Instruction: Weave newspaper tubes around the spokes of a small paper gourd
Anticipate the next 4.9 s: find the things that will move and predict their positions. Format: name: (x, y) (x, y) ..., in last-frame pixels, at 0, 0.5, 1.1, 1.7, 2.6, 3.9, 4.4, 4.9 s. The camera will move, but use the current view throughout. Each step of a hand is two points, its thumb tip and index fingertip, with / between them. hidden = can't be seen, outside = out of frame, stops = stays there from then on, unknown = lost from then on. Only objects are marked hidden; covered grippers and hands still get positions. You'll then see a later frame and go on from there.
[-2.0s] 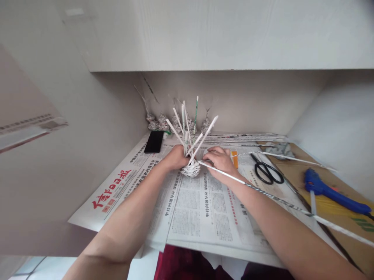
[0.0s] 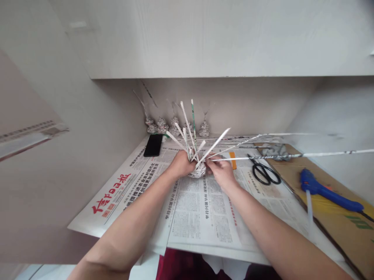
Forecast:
woven paper gourd with spokes: (198, 168) (201, 169) (204, 163) (202, 166) (202, 167) (201, 169) (201, 171) (203, 172)
long rolled newspaper tube: (286, 156) (287, 164) (290, 165) (283, 172) (284, 178) (273, 155) (254, 164) (252, 162)
long rolled newspaper tube: (263, 135) (272, 126) (281, 134) (272, 130) (262, 137) (238, 146) hidden hidden
left hand: (195, 162)/(201, 161) (197, 162)/(201, 161) (204, 162)/(205, 162) (199, 160)/(203, 160) (196, 160)/(201, 160) (198, 160)/(201, 157) (201, 164)/(204, 154) (202, 165)/(205, 156)
right hand: (205, 158)/(204, 159) (208, 159)/(207, 158) (211, 156)/(213, 159) (212, 156)/(213, 161) (209, 158)/(210, 163) (207, 160)/(209, 166) (203, 165)/(201, 162) (205, 163)/(209, 164)

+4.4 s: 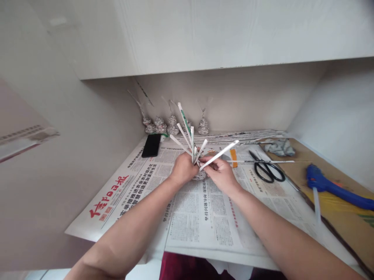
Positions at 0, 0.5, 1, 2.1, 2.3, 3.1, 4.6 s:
long rolled newspaper tube: (254, 162) (251, 161) (252, 160) (256, 170) stops
long rolled newspaper tube: hidden hidden hidden (247, 120) (256, 124) (265, 148) (261, 211)
left hand: (200, 163)/(202, 152) (201, 164)/(204, 155) (200, 164)/(203, 162) (199, 163)/(205, 162) (198, 164)/(204, 163) (197, 163)/(204, 161) (198, 165)/(207, 163)
right hand: (201, 164)/(199, 161) (202, 163)/(207, 163) (205, 164)/(206, 162) (205, 161)/(207, 161) (204, 160)/(206, 161) (208, 163)/(205, 161) (209, 161)/(208, 160)

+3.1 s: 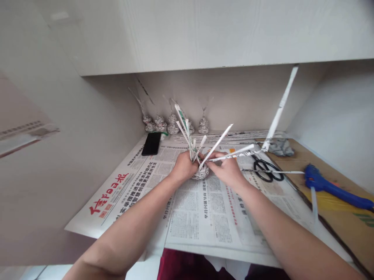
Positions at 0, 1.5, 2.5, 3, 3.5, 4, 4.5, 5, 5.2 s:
long rolled newspaper tube: (260, 171) (260, 171) (260, 171) (260, 171) (260, 171) (235, 156) (236, 155) (242, 153) (245, 153)
long rolled newspaper tube: (265, 148) (260, 209) (251, 225) (269, 187) (272, 166) (272, 166) (275, 167) (277, 174) (278, 168)
left hand: (197, 161)/(204, 160) (198, 164)/(207, 162) (199, 162)/(205, 155) (197, 161)/(199, 157) (200, 169)/(204, 163) (198, 168)/(202, 164) (200, 166)/(200, 162) stops

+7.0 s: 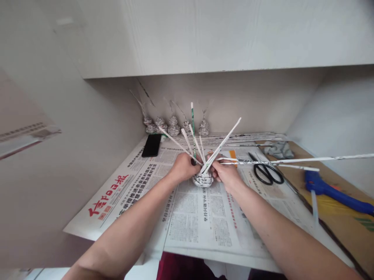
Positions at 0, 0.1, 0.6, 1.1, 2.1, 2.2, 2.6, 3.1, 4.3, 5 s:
long rolled newspaper tube: (266, 163) (266, 165) (252, 153) (253, 148) (286, 159) (286, 159) (286, 159) (286, 159) (287, 182) (301, 182)
long rolled newspaper tube: (289, 161) (289, 165) (286, 150) (281, 123) (268, 127) (260, 111) (254, 105) (261, 126) (295, 197) (286, 235)
left hand: (198, 167)/(202, 166) (197, 166)/(201, 165) (197, 162)/(199, 161) (199, 163)/(202, 161) (203, 164)/(206, 164) (203, 164)/(206, 164) (202, 164)/(206, 164) (203, 164)/(207, 165) (203, 168)/(209, 171) (210, 171)/(210, 174)
right hand: (207, 158)/(211, 164) (205, 159)/(209, 162) (206, 159)/(208, 164) (205, 160)/(204, 160) (211, 154)/(213, 155) (212, 153)/(214, 156) (217, 150)/(215, 148) (217, 151)/(220, 149) (208, 162)/(212, 163) (209, 162)/(211, 164)

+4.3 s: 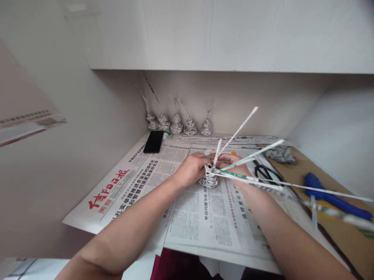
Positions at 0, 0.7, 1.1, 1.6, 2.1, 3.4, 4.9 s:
long rolled newspaper tube: (292, 185) (306, 186) (306, 186) (306, 184) (302, 178) (290, 150) (271, 152)
long rolled newspaper tube: (298, 201) (256, 227) stops
left hand: (206, 167)/(211, 171) (212, 170)/(213, 174) (209, 167)/(210, 161) (206, 166)/(208, 164) (206, 163)/(206, 164) (201, 163)/(204, 164) (202, 163)/(204, 162)
right hand: (211, 162)/(215, 162) (212, 161)/(214, 163) (212, 162)/(214, 162) (211, 163)/(206, 160) (215, 158)/(214, 163) (212, 169)/(209, 163) (207, 167)/(207, 163)

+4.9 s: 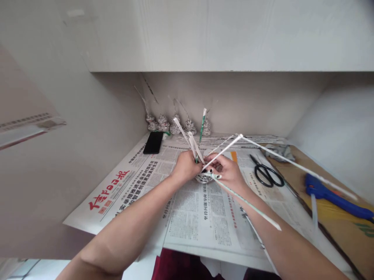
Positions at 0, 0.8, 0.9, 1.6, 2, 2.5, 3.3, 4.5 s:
long rolled newspaper tube: (269, 151) (254, 140) (255, 138) (277, 176) (271, 163) (279, 163) (281, 180) (282, 187)
left hand: (202, 163)/(203, 162) (205, 164)/(206, 164) (205, 164)/(206, 165) (202, 166)/(206, 166) (204, 166)/(209, 167) (205, 167)/(212, 173) (202, 168)/(211, 171) (209, 170)/(206, 165)
right hand: (206, 167)/(205, 163) (255, 137)/(243, 144) (254, 138)/(252, 138) (208, 163)/(211, 164) (209, 161)/(215, 165) (209, 159)/(215, 164) (209, 159)/(211, 164) (208, 163)/(206, 164)

